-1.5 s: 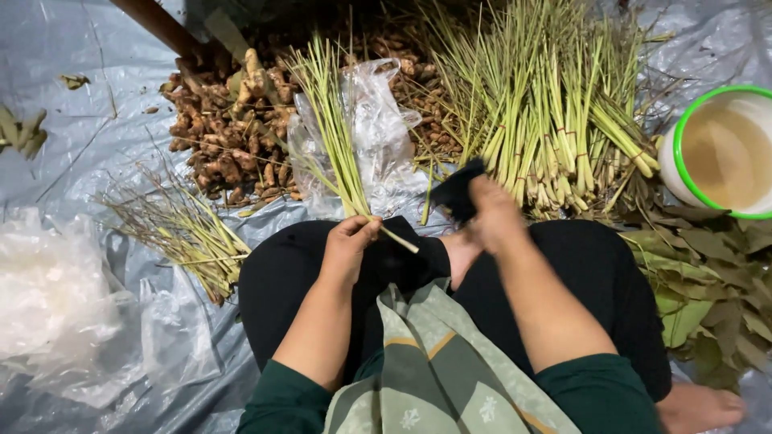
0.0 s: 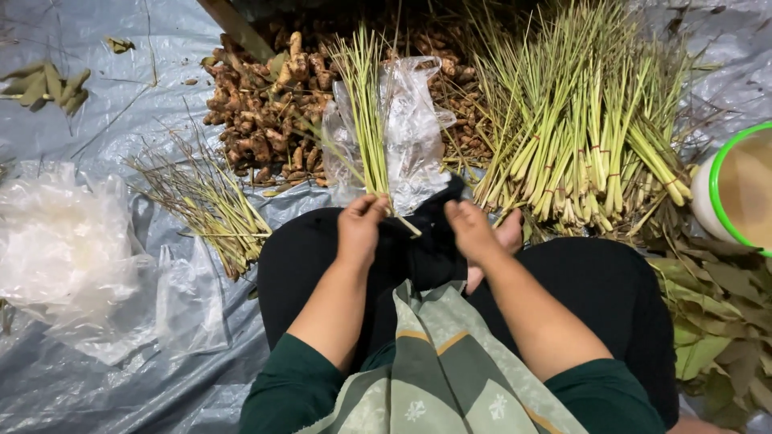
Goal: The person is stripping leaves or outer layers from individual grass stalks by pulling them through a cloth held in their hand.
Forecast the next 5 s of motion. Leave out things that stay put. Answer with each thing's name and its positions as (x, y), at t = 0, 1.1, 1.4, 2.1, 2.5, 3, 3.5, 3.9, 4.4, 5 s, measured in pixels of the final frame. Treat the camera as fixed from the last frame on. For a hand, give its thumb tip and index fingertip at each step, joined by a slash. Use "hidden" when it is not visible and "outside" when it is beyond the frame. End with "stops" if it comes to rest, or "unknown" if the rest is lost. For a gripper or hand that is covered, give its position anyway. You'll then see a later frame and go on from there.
black cloth: (439, 215) (412, 241) (442, 220) (421, 248) (486, 217) (477, 226) (475, 229) (469, 222) (460, 227) (478, 208)
thin lemongrass stalk: (362, 181) (302, 186) (327, 182) (310, 155) (353, 116) (362, 125) hidden hidden hidden hidden
left hand: (385, 199)/(381, 197) (316, 187)/(311, 180) (348, 190)/(342, 181) (362, 187)/(353, 177) (381, 149)/(365, 126) (380, 171)/(366, 150) (399, 165)/(394, 142) (443, 156)/(431, 142) (466, 133)/(459, 118) (478, 171)/(457, 157)
right hand: (445, 207)/(453, 227) (429, 247)/(441, 246) (444, 207)/(452, 227) (424, 251)/(435, 255) (490, 233)/(499, 236) (478, 237)/(483, 232) (477, 239)/(483, 231) (471, 234)/(476, 226) (462, 235)/(466, 232) (477, 214)/(477, 207)

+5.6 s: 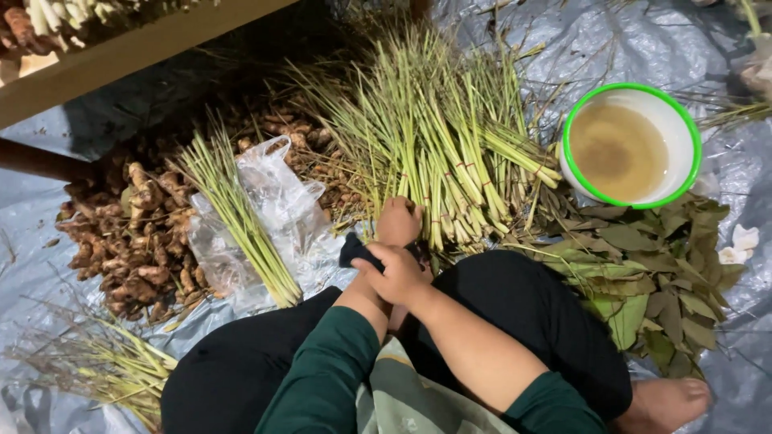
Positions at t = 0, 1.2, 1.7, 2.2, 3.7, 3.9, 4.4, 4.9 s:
black cloth: (357, 252) (417, 235) (386, 237) (353, 250) (380, 278) (378, 282) (373, 285) (366, 295)
lemongrass stalk with forked leaves: hidden (373, 171) (272, 212) (350, 211) (379, 232) (380, 236) (383, 232) (370, 228)
left hand: (422, 207)/(409, 208) (387, 233)/(384, 226) (310, 294)/(310, 276) (357, 302)/(350, 281) (357, 315)/(353, 295) (357, 314)/(354, 294) (354, 309)/(352, 290) (349, 302)/(346, 288)
right hand: (351, 257)/(369, 266) (447, 206)/(427, 217) (391, 234)/(389, 223) (361, 281)/(365, 268) (381, 245)/(378, 239) (377, 250)/(370, 247) (378, 248)/(368, 252) (354, 271)/(351, 265)

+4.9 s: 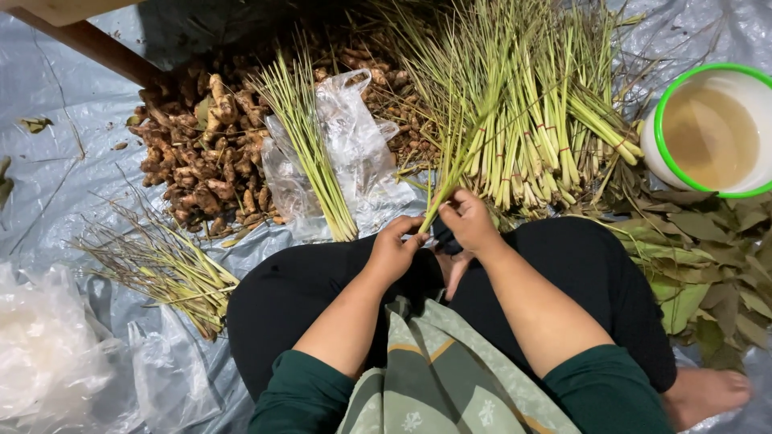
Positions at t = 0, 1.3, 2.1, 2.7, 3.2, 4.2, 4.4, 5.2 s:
black cloth: (445, 230) hidden hidden hidden hidden (427, 229) (429, 228) (434, 233)
lemongrass stalk with forked leaves: (460, 166) (364, 172) (336, 178) (352, 202) (336, 176) (312, 193) (307, 202) (348, 247)
left hand: (426, 236)/(425, 222) (420, 220)/(413, 215) (406, 209)/(407, 210) (413, 217)/(410, 216) (406, 213)/(399, 207) (412, 215)/(406, 212) (412, 215)/(406, 213) (421, 218)/(417, 218)
right hand: (437, 206)/(435, 199) (422, 227)/(431, 218) (421, 214)/(416, 214) (415, 207)/(410, 211) (413, 210)/(410, 207) (424, 204)/(420, 202) (429, 200)/(425, 200) (432, 202)/(430, 207)

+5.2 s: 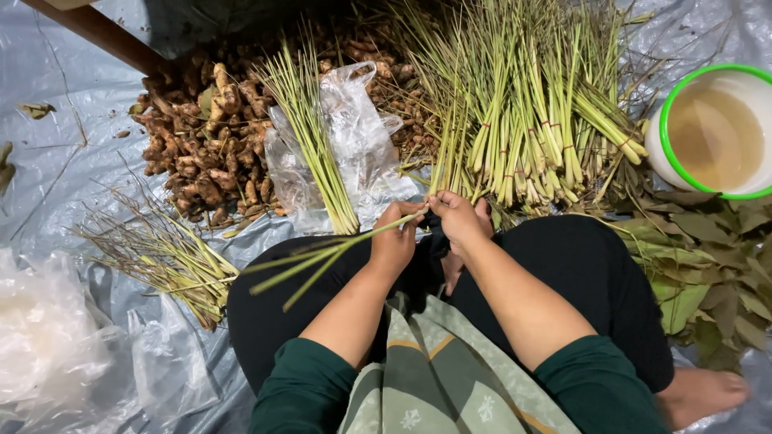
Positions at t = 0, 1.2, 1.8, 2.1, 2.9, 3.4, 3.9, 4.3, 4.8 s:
black cloth: (435, 229) (448, 192) (451, 182) (420, 194) (419, 212) (435, 205) (417, 212) (444, 198) (435, 201)
lemongrass stalk with forked leaves: (349, 242) (372, 128) (407, 105) (420, 118) (456, 125) (466, 152) (460, 140) (467, 170) (448, 187)
left hand: (423, 214)/(419, 213) (403, 209)/(399, 184) (407, 214)/(413, 206) (408, 214)/(416, 207) (410, 228)/(417, 230) (425, 234)/(428, 244) (415, 231)/(420, 237) (423, 254)/(426, 264) (436, 245)/(438, 242)
right hand: (433, 197)/(431, 202) (471, 176)/(469, 167) (465, 180)/(465, 182) (444, 196)/(424, 183) (436, 190)/(441, 189) (449, 180)/(443, 191) (420, 202)/(417, 205) (466, 165)/(461, 184) (446, 178)/(439, 188)

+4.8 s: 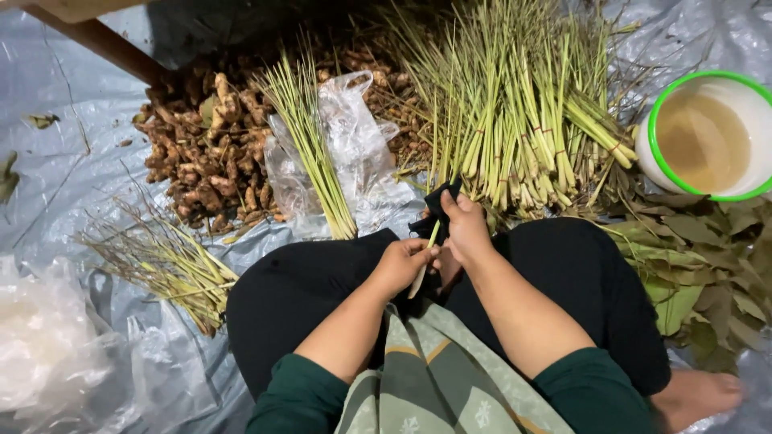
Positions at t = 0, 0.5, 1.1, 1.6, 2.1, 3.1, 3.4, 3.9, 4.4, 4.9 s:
black cloth: (435, 210) (474, 197) (551, 173) (409, 223) (421, 222) (441, 214) (446, 218) (465, 208) (526, 176) (452, 204)
lemongrass stalk with forked leaves: (448, 197) (477, 206) (483, 220) (418, 191) (428, 188) (436, 210) (438, 222) (450, 219) (463, 227) (414, 208)
left hand: (437, 253)/(439, 250) (439, 268)/(443, 269) (422, 275)/(427, 276) (413, 243)/(414, 246) (424, 250)/(420, 247) (429, 252)/(426, 249) (427, 255)/(424, 261) (432, 258)/(427, 265) (433, 269)/(427, 271) (415, 238)/(404, 241)
right hand: (446, 188)/(439, 197) (502, 168)/(489, 176) (605, 159)/(580, 149) (409, 217)/(408, 228) (417, 213)/(419, 213) (436, 207)/(450, 200) (436, 213)/(451, 202) (465, 193)/(474, 190) (573, 152)/(548, 161) (481, 180)/(466, 166)

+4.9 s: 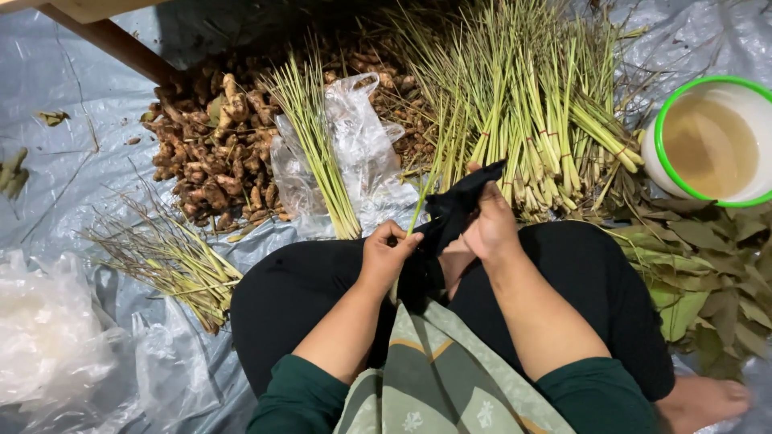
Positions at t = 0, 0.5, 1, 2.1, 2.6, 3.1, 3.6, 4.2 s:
black cloth: (458, 204) (449, 197) (431, 211) (440, 212) (436, 210) (418, 229) (422, 237) (417, 244)
lemongrass stalk with forked leaves: (420, 207) (421, 204) (421, 203) (401, 194) (406, 197) (393, 211) (382, 209) (384, 219)
left hand: (421, 237)/(409, 240) (422, 238)/(409, 241) (422, 238)/(408, 240) (401, 220)/(401, 227) (403, 222)/(404, 230) (423, 242)/(421, 219) (407, 229)/(411, 214) (412, 235)/(412, 224)
right hand: (488, 181)/(473, 166) (473, 185)/(466, 174) (449, 204)/(445, 183) (439, 206)/(430, 214) (438, 217)/(446, 187) (435, 235)/(423, 201) (426, 240)/(421, 197) (416, 250)/(418, 217)

